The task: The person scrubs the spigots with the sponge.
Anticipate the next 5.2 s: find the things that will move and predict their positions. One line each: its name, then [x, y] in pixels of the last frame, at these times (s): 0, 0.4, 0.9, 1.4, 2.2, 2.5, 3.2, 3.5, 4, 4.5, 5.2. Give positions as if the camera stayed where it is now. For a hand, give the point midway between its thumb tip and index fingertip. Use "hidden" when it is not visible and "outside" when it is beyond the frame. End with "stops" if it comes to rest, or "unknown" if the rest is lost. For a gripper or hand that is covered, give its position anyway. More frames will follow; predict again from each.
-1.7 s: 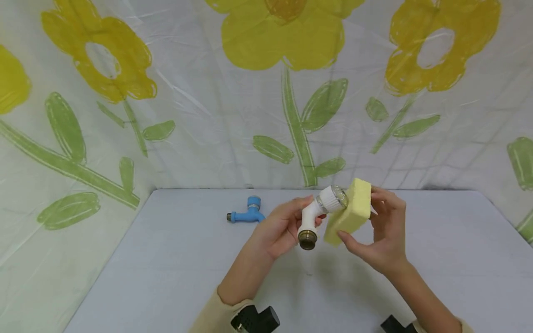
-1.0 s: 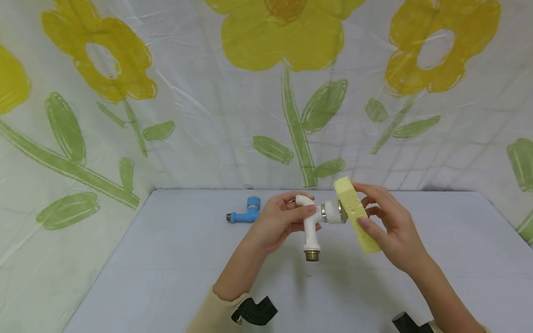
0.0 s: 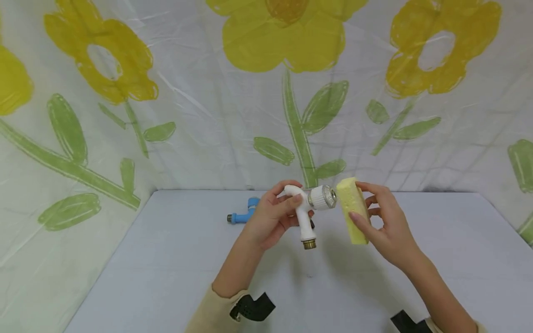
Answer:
white spigot: hidden [292, 200] [325, 209] [339, 217] [352, 218] [350, 218] [348, 218] [347, 220] [335, 226] stops
yellow sponge: [353, 211] [370, 207] [390, 213] [399, 213] [404, 213] [404, 214] [405, 214] [405, 214] [395, 213] [372, 207] [344, 199]
left hand: [299, 193] [296, 189] [325, 201] [348, 215] [349, 223] [350, 225] [352, 225] [350, 220] [321, 211] [294, 210] [294, 217]
right hand: [352, 199] [368, 197] [387, 204] [395, 203] [401, 202] [401, 202] unknown

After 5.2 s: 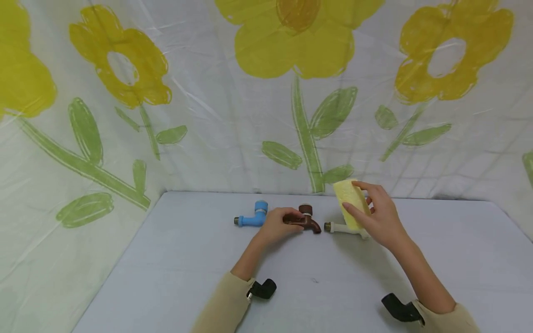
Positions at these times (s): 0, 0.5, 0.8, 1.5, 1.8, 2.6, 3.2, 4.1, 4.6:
brown spigot: [304, 220] [305, 218] [306, 213] [309, 216] [308, 217] [306, 210] [303, 205] [304, 206] [303, 216]
yellow sponge: [351, 204] [353, 208] [352, 209] [341, 211] [338, 210] [334, 214] [330, 217] [326, 213] [328, 212]
left hand: [300, 222] [300, 220] [298, 215] [297, 211] [296, 215] [291, 211] [288, 209] [290, 209] [296, 214]
right hand: [346, 195] [348, 197] [345, 199] [335, 201] [331, 200] [326, 206] [322, 215] stops

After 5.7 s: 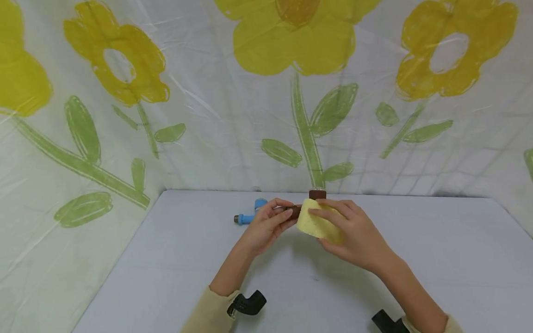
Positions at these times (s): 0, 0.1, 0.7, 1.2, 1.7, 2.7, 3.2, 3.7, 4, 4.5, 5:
brown spigot: [300, 208] [300, 209] [297, 209] [294, 206] [300, 221] [304, 225] [306, 228] [302, 223] [296, 213] stops
yellow sponge: [319, 221] [320, 220] [319, 219] [318, 221] [319, 220] [318, 217] [321, 214] [329, 213] [335, 213] stops
left hand: [290, 210] [291, 210] [291, 205] [292, 211] [293, 206] [299, 205] [304, 211] [302, 218] [294, 212] stops
right hand: [312, 225] [313, 225] [312, 224] [310, 222] [312, 220] [315, 216] [320, 212] [325, 209] [329, 207] [327, 209] [330, 203]

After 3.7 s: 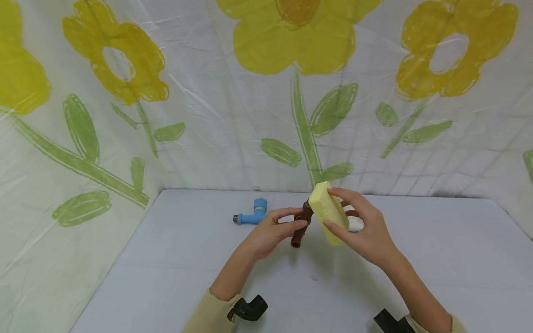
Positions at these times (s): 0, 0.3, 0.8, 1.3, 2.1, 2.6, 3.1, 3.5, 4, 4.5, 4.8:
brown spigot: [301, 223] [295, 213] [292, 215] [294, 214] [300, 216] [301, 219] [302, 216] [300, 217] [298, 216] [299, 213] [298, 207]
left hand: [301, 218] [293, 211] [289, 210] [291, 208] [291, 206] [291, 210] [294, 202] stops
right hand: [325, 208] [329, 207] [326, 209] [330, 203] [330, 206] [330, 206] [323, 212] [318, 216] [315, 219] [316, 220] [315, 224]

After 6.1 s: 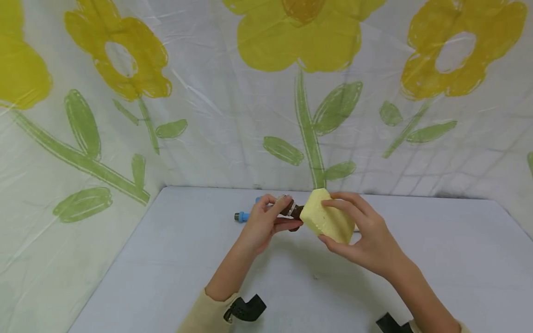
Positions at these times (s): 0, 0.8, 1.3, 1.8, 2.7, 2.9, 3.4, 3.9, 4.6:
brown spigot: [295, 213] [311, 224] [304, 216] [302, 214] [290, 202] [284, 198] [281, 195] [280, 193] [290, 207]
yellow sponge: [326, 216] [328, 216] [325, 218] [324, 222] [324, 232] [327, 235] [328, 233] [319, 225] [329, 219]
left hand: [284, 203] [303, 220] [294, 210] [293, 209] [280, 198] [274, 196] [270, 194] [268, 191] [285, 202]
right hand: [318, 220] [330, 207] [324, 211] [319, 215] [318, 224] [319, 226] [320, 226] [317, 221] [328, 214]

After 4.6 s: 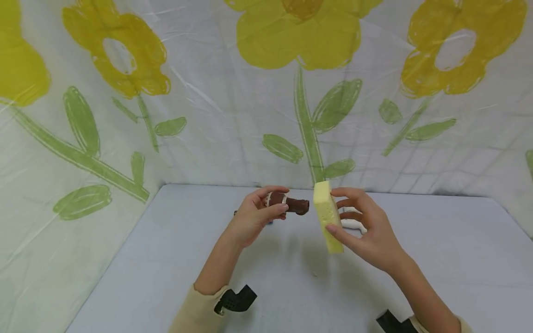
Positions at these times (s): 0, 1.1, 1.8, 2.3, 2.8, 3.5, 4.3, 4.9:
brown spigot: [289, 204] [298, 216] [303, 217] [306, 214] [301, 206] [303, 213] [300, 218] [295, 213]
yellow sponge: [328, 216] [324, 209] [327, 206] [331, 201] [329, 201] [330, 201] [333, 209] [333, 209]
left hand: [284, 200] [299, 203] [298, 204] [299, 204] [291, 202] [293, 204] [299, 215] [296, 208]

